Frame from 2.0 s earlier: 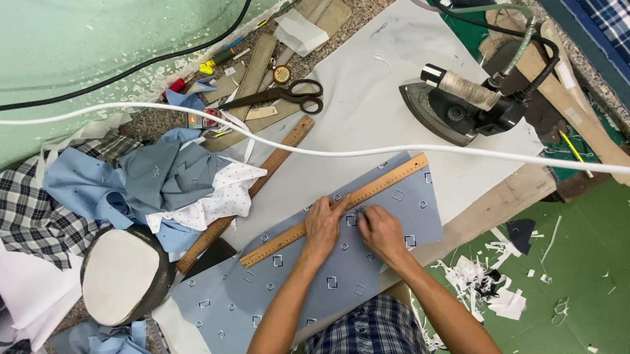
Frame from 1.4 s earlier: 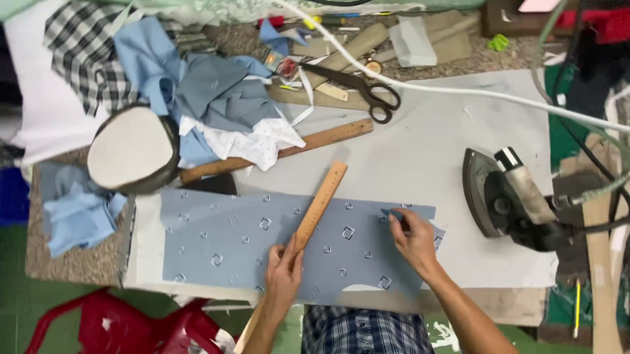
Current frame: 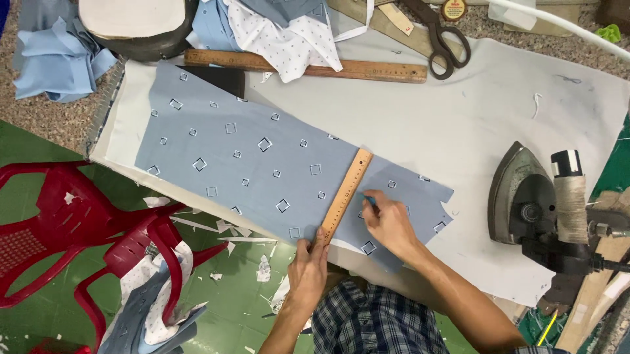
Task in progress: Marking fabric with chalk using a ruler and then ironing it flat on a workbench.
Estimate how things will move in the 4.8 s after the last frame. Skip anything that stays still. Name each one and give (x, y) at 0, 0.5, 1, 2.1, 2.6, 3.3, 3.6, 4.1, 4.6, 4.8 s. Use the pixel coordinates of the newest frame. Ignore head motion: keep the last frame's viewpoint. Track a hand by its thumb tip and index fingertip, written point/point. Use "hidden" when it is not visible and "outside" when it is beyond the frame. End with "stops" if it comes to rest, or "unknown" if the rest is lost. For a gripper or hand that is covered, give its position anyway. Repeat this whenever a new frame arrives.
light wooden ruler: (317, 246) (294, 222) (299, 234) (305, 247) (305, 248) (306, 246) (298, 256) (305, 257) stops
blue tailor's chalk: (371, 201) (394, 160) (402, 164) (373, 165) (370, 163) (366, 163) stops
left hand: (326, 248)/(321, 229) (306, 222)/(302, 204) (311, 233)/(305, 215) (318, 241)/(310, 225) (319, 242)/(311, 225) (320, 241)/(311, 226) (311, 255)/(302, 240) (318, 254)/(308, 239) stops
right hand: (367, 202)/(368, 190) (394, 165)/(399, 160) (396, 168)/(402, 168) (377, 170)/(378, 164) (373, 169)/(375, 163) (370, 168)/(372, 163) stops

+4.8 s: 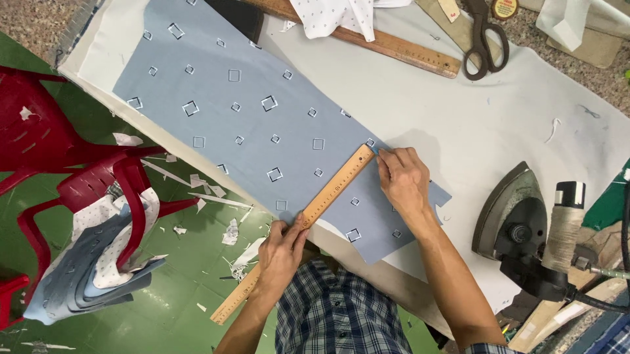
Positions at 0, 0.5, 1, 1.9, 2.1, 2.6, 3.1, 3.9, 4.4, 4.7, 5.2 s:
light wooden ruler: (293, 234) (279, 221) (268, 199) (262, 200) (263, 200) (254, 195) (320, 169) (355, 158) stops
blue tailor's chalk: (376, 150) (419, 148) (383, 134) (342, 123) (341, 122) (381, 132) (463, 164) (403, 164) hidden hidden hidden
left hand: (307, 233)/(301, 214) (290, 223)/(283, 206) (281, 198)/(275, 180) (277, 197)/(271, 179) (277, 197)/(271, 179) (266, 195)/(260, 176) (299, 155)/(306, 157) (342, 145)/(344, 153) stops
right hand: (379, 158)/(381, 152) (421, 156)/(426, 150) (387, 141)/(391, 134) (346, 131)/(348, 123) (345, 130)/(347, 123) (386, 138)/(389, 132) (465, 171)/(472, 165) (404, 173)/(409, 164) (403, 171)/(406, 163) (402, 173)/(405, 164) (394, 165)/(397, 157)

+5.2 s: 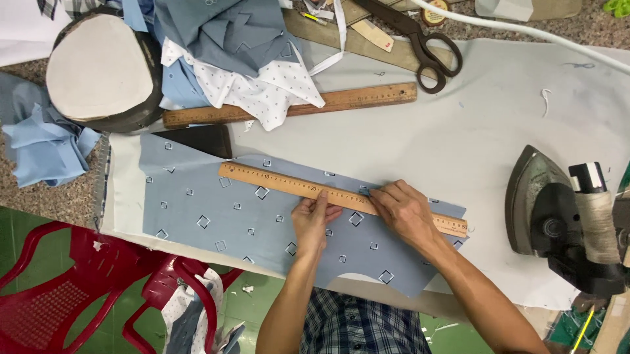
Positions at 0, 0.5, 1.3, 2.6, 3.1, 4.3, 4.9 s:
light wooden ruler: (343, 199) (342, 200) (262, 268) (304, 287) (315, 308) (274, 284) (257, 122)
blue tailor's chalk: hidden hidden (533, 213) (392, 194) (400, 194) (421, 155) (454, 173)
gray-blue fabric with square pattern: (295, 216) (295, 216) (295, 216) (295, 216) (295, 216) (295, 216) (292, 236)
left hand: (322, 192)/(329, 198) (321, 193)/(328, 197) (258, 279)/(249, 262) (314, 276)/(303, 261) (327, 298)/(316, 281) (279, 294)/(268, 281) (244, 139)/(260, 132)
right hand: (374, 199)/(373, 191) (336, 199)/(333, 188) (541, 229)/(547, 228) (398, 209)/(395, 203) (405, 209)/(403, 203) (424, 177)/(426, 170) (389, 229)/(402, 214)

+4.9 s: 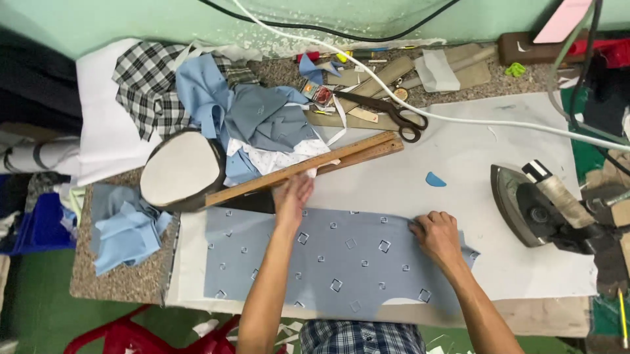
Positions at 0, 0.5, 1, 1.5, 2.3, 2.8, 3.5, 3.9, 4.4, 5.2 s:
light wooden ruler: (300, 168) (332, 158) stops
gray-blue fabric with square pattern: (333, 261) (326, 259) (94, 192) (133, 206) stops
light blue fabric with white strip: (207, 98) (207, 98) (207, 98) (205, 99) (347, 304) (348, 301) (344, 310) (379, 343) outside (395, 252)
steam iron: (539, 206) (539, 206) (539, 206) (539, 206) (550, 251) (576, 210) stops
left hand: (294, 178)/(302, 174) (299, 252)/(300, 248) (85, 208)/(90, 210) (268, 221)/(251, 197) (312, 207)/(299, 188) (353, 293)/(337, 275) (345, 300)/(335, 276) (335, 294)/(336, 279) (404, 301)/(413, 275) (225, 174)/(215, 163)
right hand: (413, 227)/(419, 214) (382, 239)/(387, 223) (249, 326)/(241, 319) (229, 155)/(233, 152) (567, 272)/(599, 257) (488, 220)/(514, 204) (415, 301)/(413, 286) (453, 348)/(448, 331) outside (611, 233)/(621, 218)

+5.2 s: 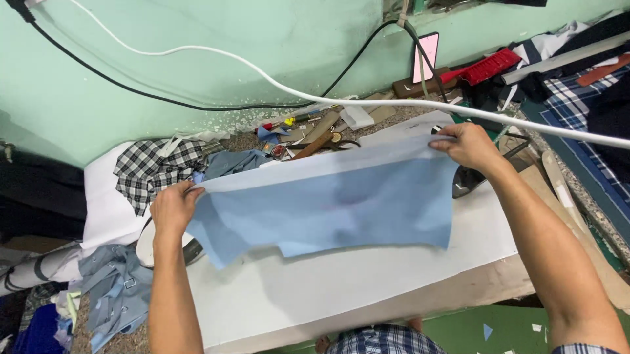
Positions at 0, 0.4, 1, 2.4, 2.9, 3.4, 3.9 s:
light blue fabric with white strip: (325, 205) (322, 191) (332, 304) (348, 279) (314, 292) (310, 284) (328, 269)
steam iron: (468, 175) (468, 175) (468, 175) (468, 175) (468, 175) (452, 177) (444, 171)
left hand: (202, 189)/(195, 186) (203, 257)/(201, 253) (200, 283)/(197, 282) (266, 322)/(245, 308) (233, 340)/(214, 322) (341, 319)/(336, 292) (458, 276)/(428, 255)
right hand: (432, 149)/(435, 142) (441, 179)/(437, 170) (432, 232)/(431, 230) (428, 294)/(430, 269) (405, 315)/(403, 287) (440, 161)/(449, 143) (436, 158)/(440, 145)

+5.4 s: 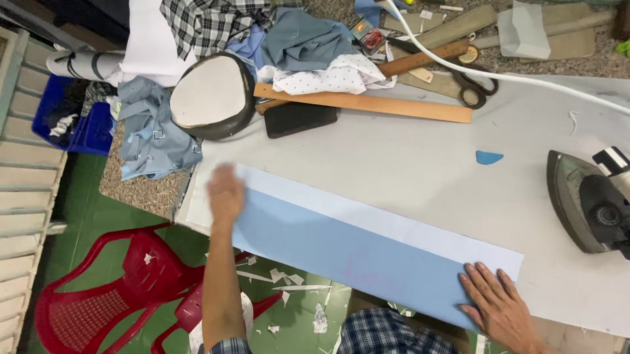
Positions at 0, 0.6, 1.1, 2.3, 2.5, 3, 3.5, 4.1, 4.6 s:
light blue fabric with white strip: (364, 246) (382, 239) (378, 231) (380, 230) (375, 230) (369, 242) (373, 239) (370, 238) (367, 237)
steam iron: (596, 202) (629, 208) outside outside outside outside (618, 197) (621, 277) (615, 279)
left hand: (240, 181)/(233, 176) (350, 257)/(390, 247) (565, 293)/(528, 248) (460, 237)/(462, 223) (431, 246)/(440, 228) (524, 304)/(505, 262) (525, 298)/(509, 258) stops
right hand: (460, 310)/(463, 274) outside (613, 248)/(619, 242) (520, 260)/(518, 247) (524, 266)/(516, 257) (548, 271)/(532, 256) (605, 177)/(627, 167) (616, 291)/(620, 260) (611, 301)/(617, 266)

